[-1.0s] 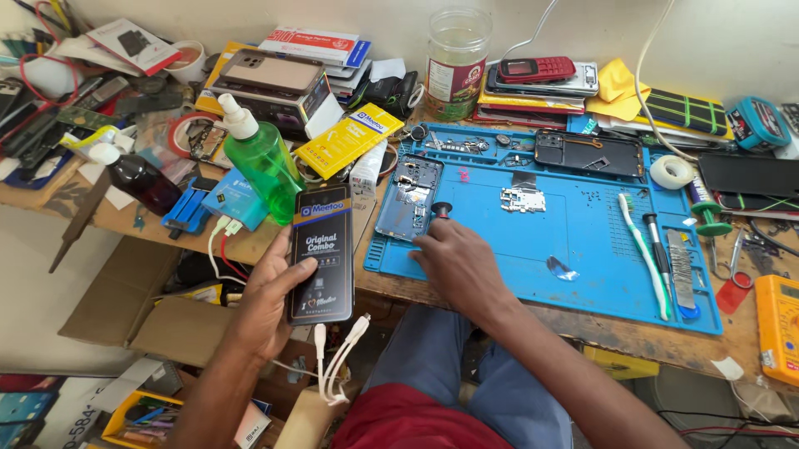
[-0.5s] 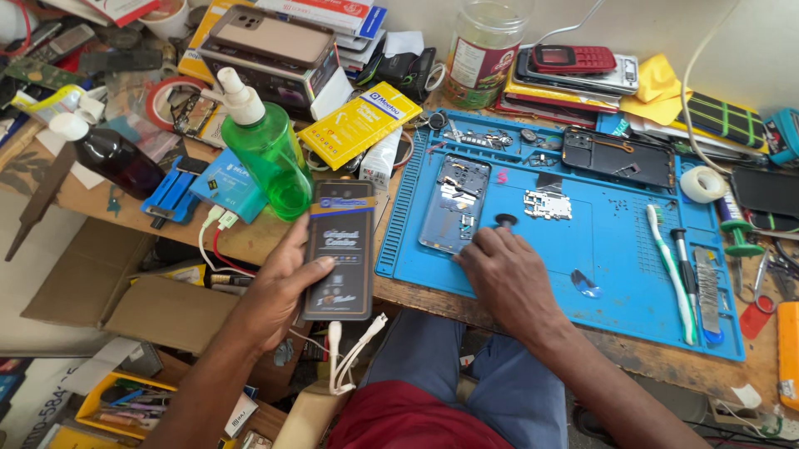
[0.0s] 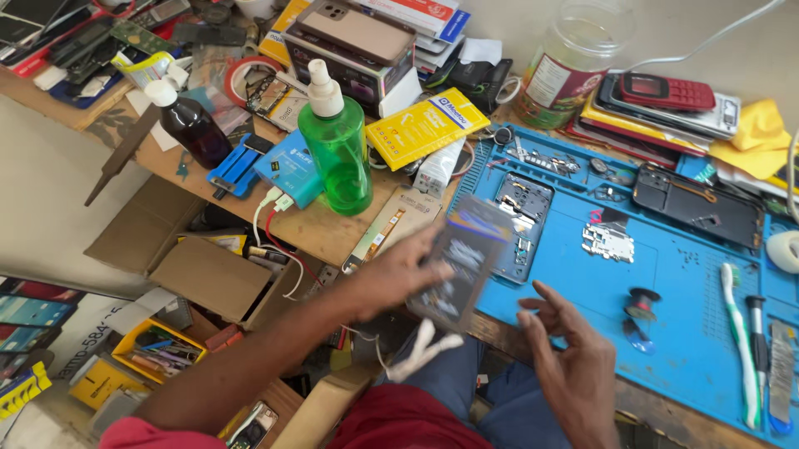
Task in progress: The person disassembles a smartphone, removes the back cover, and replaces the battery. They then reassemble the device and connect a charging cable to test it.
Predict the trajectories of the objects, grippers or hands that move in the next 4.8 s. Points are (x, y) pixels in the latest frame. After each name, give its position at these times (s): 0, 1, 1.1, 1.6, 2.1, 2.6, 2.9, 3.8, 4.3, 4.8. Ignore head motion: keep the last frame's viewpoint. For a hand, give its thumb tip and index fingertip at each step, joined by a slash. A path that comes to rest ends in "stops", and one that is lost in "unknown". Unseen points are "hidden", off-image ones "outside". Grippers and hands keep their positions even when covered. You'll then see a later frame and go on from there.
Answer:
phone with Original Combo screen label: (459, 262) (436, 252) (433, 244) (436, 240) (452, 229) (459, 223) (454, 225) (445, 231) stops
detached black phone display with metallic back: (393, 229) (298, 246) (299, 260) (277, 256) (322, 362) (335, 360) (327, 361) (450, 440) (535, 433) (584, 429)
small black wire spool: (642, 303) (736, 352) stops
white charging cable: (416, 355) (392, 352) (393, 339) (402, 333) (415, 320) (426, 318) (420, 319) (399, 326) stops
left hand: (455, 273)/(463, 220) (271, 288)/(276, 261) (266, 299)/(271, 275) (227, 299)/(232, 290) (260, 364)/(281, 340) (275, 365)/(288, 343) (268, 367)/(281, 342) (399, 417)/(413, 397) (474, 446)/(489, 438) outside/(509, 441)
right hand: (524, 316)/(535, 284) (447, 266)/(448, 245) (443, 259)/(445, 240) (445, 259)/(462, 225) (466, 242)/(481, 214) (470, 237)/(489, 206) (455, 231)/(491, 203) outside/(476, 428) (542, 414)/(523, 396) (596, 446)/(591, 443)

